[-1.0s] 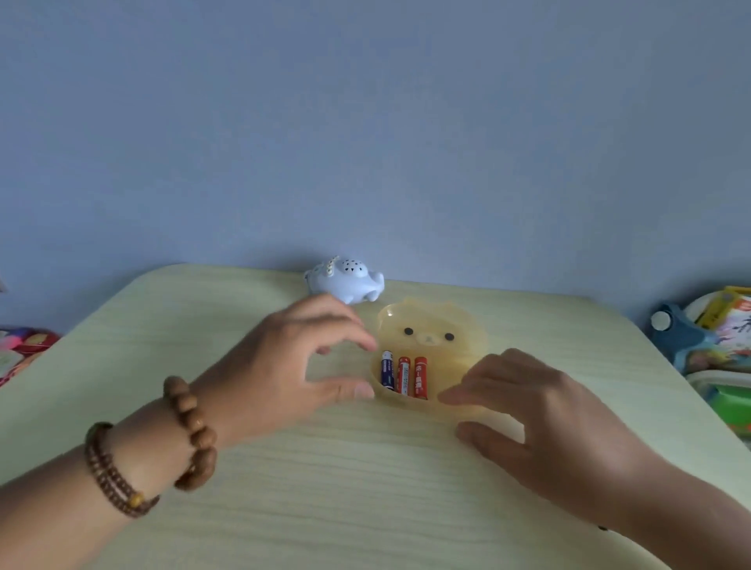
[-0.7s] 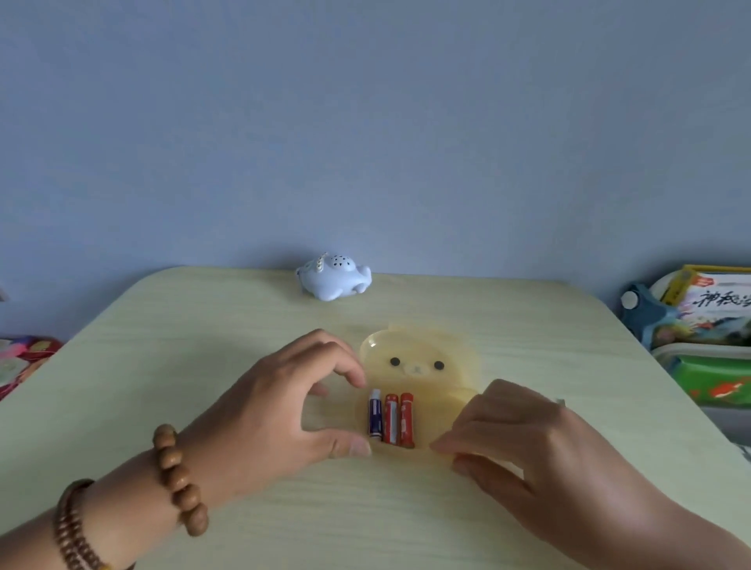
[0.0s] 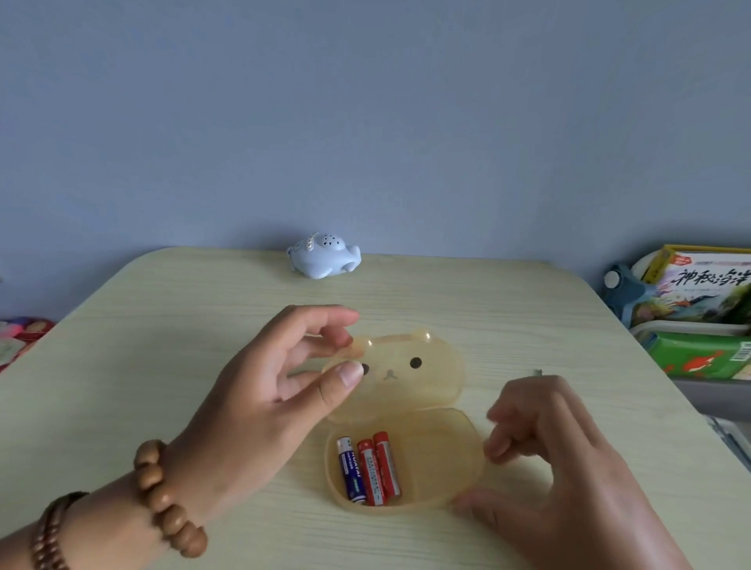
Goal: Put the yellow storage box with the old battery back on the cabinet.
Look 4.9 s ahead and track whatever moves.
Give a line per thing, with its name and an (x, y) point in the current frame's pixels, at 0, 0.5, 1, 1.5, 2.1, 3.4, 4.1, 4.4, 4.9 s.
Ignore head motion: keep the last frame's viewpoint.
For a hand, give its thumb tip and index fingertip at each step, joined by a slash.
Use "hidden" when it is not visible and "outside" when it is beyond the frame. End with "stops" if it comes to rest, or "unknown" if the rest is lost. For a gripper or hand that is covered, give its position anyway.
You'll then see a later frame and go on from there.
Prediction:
translucent yellow bear-face storage box: (399, 429) (401, 456) (397, 464) (401, 456) (388, 434) hidden hidden hidden hidden
left hand: (359, 377)/(359, 328) (367, 495)/(390, 441) (363, 515)/(392, 400) (373, 484)/(391, 396) (388, 484)/(396, 396) unknown
right hand: (463, 525)/(481, 424) (440, 541)/(433, 401) (431, 511)/(429, 407) (435, 553)/(415, 416) (403, 491)/(405, 394) unknown

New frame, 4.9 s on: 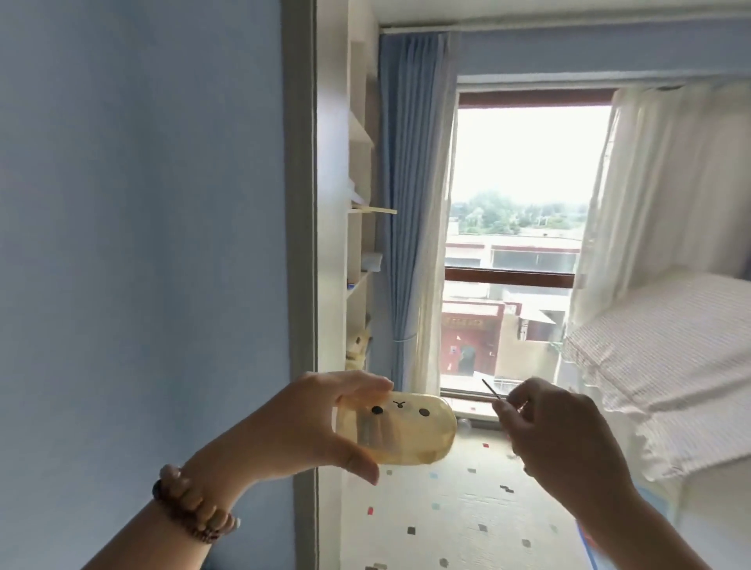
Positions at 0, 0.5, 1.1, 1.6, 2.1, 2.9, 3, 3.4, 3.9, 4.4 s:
translucent yellow bear-face storage box: (397, 428) (485, 326) (461, 281) (446, 266) (412, 262) (369, 263) (367, 265) (363, 267) stops
small black-handled screwdriver: (500, 398) (541, 337) (498, 290) (474, 272) (435, 265) (372, 261) (370, 262) (364, 263) stops
left hand: (386, 478)/(394, 383) (478, 345)/(478, 309) (455, 292)/(457, 272) (447, 274)/(443, 259) (416, 269)/(408, 257) (372, 269)/(363, 257) (369, 270)/(362, 259) (364, 271)/(359, 261) (360, 274)/(353, 263) (360, 274)/(352, 263)
right hand: (491, 402)/(504, 417) (536, 335)/(543, 341) (494, 289)/(500, 292) (473, 270)/(476, 273) (434, 264)/(437, 267) (369, 264)/(373, 265) (367, 265)/(371, 265) (361, 265)/(363, 267) stops

